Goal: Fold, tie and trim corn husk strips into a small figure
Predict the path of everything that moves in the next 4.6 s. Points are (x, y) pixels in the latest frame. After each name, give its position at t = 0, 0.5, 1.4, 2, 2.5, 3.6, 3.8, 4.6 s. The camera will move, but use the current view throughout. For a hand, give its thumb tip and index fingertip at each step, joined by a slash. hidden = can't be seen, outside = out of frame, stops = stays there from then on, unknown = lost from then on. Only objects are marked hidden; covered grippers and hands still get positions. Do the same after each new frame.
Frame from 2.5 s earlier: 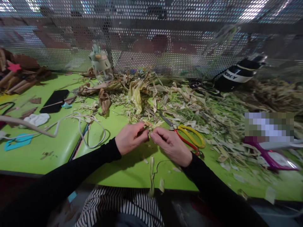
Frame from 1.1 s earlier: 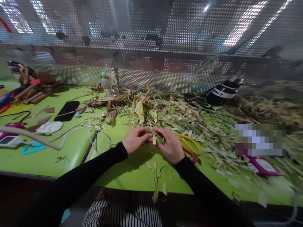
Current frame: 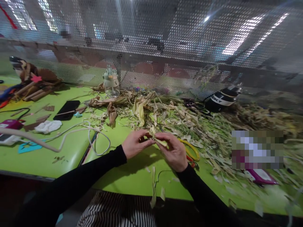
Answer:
small knotted corn husk figure: (154, 137) (147, 132) (150, 134) (150, 134) (148, 139) (150, 147) (154, 141) (158, 147)
left hand: (155, 141)/(153, 140) (152, 132)/(150, 134) (152, 136)/(147, 141) (152, 136)/(150, 138) (154, 145)/(149, 149) (151, 154)/(149, 155) (153, 144)/(150, 152) (156, 152)/(150, 156)
right hand: (157, 141)/(156, 136) (152, 136)/(154, 133) (152, 133)/(151, 130) (156, 133)/(158, 122) (152, 137)/(150, 139) (147, 147)/(146, 146) (155, 135)/(153, 140) (156, 134)/(157, 139)

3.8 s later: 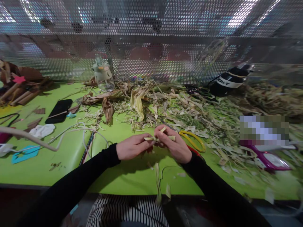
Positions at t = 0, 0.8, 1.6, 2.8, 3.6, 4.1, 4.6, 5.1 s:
small knotted corn husk figure: (155, 138) (160, 144) (154, 137) (154, 130) (155, 134) (159, 142) (160, 141) (155, 140)
left hand: (155, 142)/(152, 150) (159, 149)/(152, 154) (152, 135)/(159, 143) (151, 135)/(149, 131) (149, 139)/(150, 137) (159, 146)/(156, 156) (149, 132)/(151, 145) (160, 143)/(157, 136)
right hand: (156, 133)/(154, 137) (157, 130)/(159, 135) (160, 129)/(157, 133) (154, 134)/(157, 133) (158, 137)/(156, 136) (163, 132)/(166, 141) (161, 128)/(162, 136) (159, 131)/(160, 129)

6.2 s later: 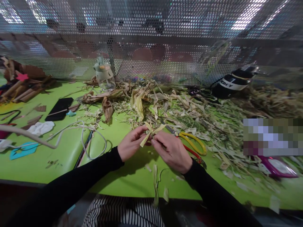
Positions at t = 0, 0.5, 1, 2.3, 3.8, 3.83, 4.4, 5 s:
small knotted corn husk figure: (151, 132) (150, 132) (151, 136) (149, 145) (151, 140) (151, 139) (149, 142) (151, 135)
left hand: (155, 135)/(152, 133) (153, 134)/(151, 131) (156, 140)/(155, 135) (157, 142)/(155, 138) (156, 143)/(155, 140) (156, 143)/(155, 140) (154, 145)/(155, 142) (153, 140)/(151, 132)
right hand: (153, 140)/(158, 149) (150, 144)/(156, 153) (154, 137)/(154, 126) (148, 153)/(150, 136) (159, 141)/(159, 152) (158, 142)/(158, 153) (162, 146)/(168, 154) (152, 146)/(157, 154)

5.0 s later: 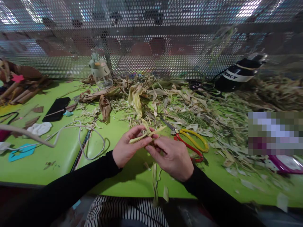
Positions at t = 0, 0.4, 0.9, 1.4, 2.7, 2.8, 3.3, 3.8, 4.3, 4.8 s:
small knotted corn husk figure: (149, 134) (148, 137) (149, 129) (152, 134) (153, 139) (153, 139) (149, 136) (151, 139) (153, 137) (154, 139)
left hand: (151, 138)/(149, 131) (151, 141)/(147, 133) (147, 132)/(148, 132) (150, 138)/(153, 135) (149, 144)/(154, 141) (149, 144)/(154, 142) (153, 139)/(153, 140) (151, 147)/(152, 141) (153, 141)/(150, 151) (154, 142)/(156, 141)
right hand: (149, 144)/(156, 153) (149, 151)/(158, 164) (156, 134)/(151, 127) (153, 137)/(148, 135) (157, 139)/(158, 142) (156, 140)/(158, 143) (156, 137)/(156, 137) (158, 139)/(159, 138) (153, 142)/(152, 127) (156, 137)/(158, 130)

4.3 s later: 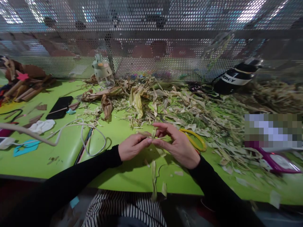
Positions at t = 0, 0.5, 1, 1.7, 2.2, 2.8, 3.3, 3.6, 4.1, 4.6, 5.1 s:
small knotted corn husk figure: (153, 135) (154, 137) (155, 134) (151, 132) (144, 128) (145, 129) (146, 133) (144, 127) (143, 128) (147, 136) (146, 129)
left hand: (153, 138)/(150, 148) (154, 139)/(156, 139) (153, 133)/(153, 136) (153, 136)/(151, 129) (150, 131)/(147, 128) (150, 133)/(150, 127) (151, 135)/(151, 128) (147, 128)/(145, 123) (148, 128)/(144, 124) (151, 140)/(149, 136) (148, 129)/(150, 128)
right hand: (153, 139)/(153, 125) (156, 135)/(158, 129) (158, 131)/(159, 126) (157, 134)/(154, 132) (149, 144)/(142, 142) (149, 144)/(145, 143) (145, 144)/(145, 135) (152, 140)/(146, 135) (152, 137)/(149, 135) (152, 136)/(153, 138) (154, 135)/(156, 131)

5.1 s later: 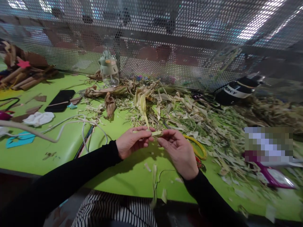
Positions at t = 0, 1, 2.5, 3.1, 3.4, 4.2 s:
small knotted corn husk figure: (151, 132) (153, 135) (153, 137) (160, 134) (161, 136) (154, 133)
left hand: (153, 133)/(154, 131) (155, 137)/(154, 132) (158, 142)/(154, 134) (164, 135)/(157, 136) (162, 138)/(160, 135) (158, 137)/(150, 144)
right hand: (159, 139)/(161, 135) (158, 139)/(158, 139) (154, 138)/(156, 136) (162, 139)/(164, 132) (169, 138)/(166, 138) (156, 135)/(153, 125)

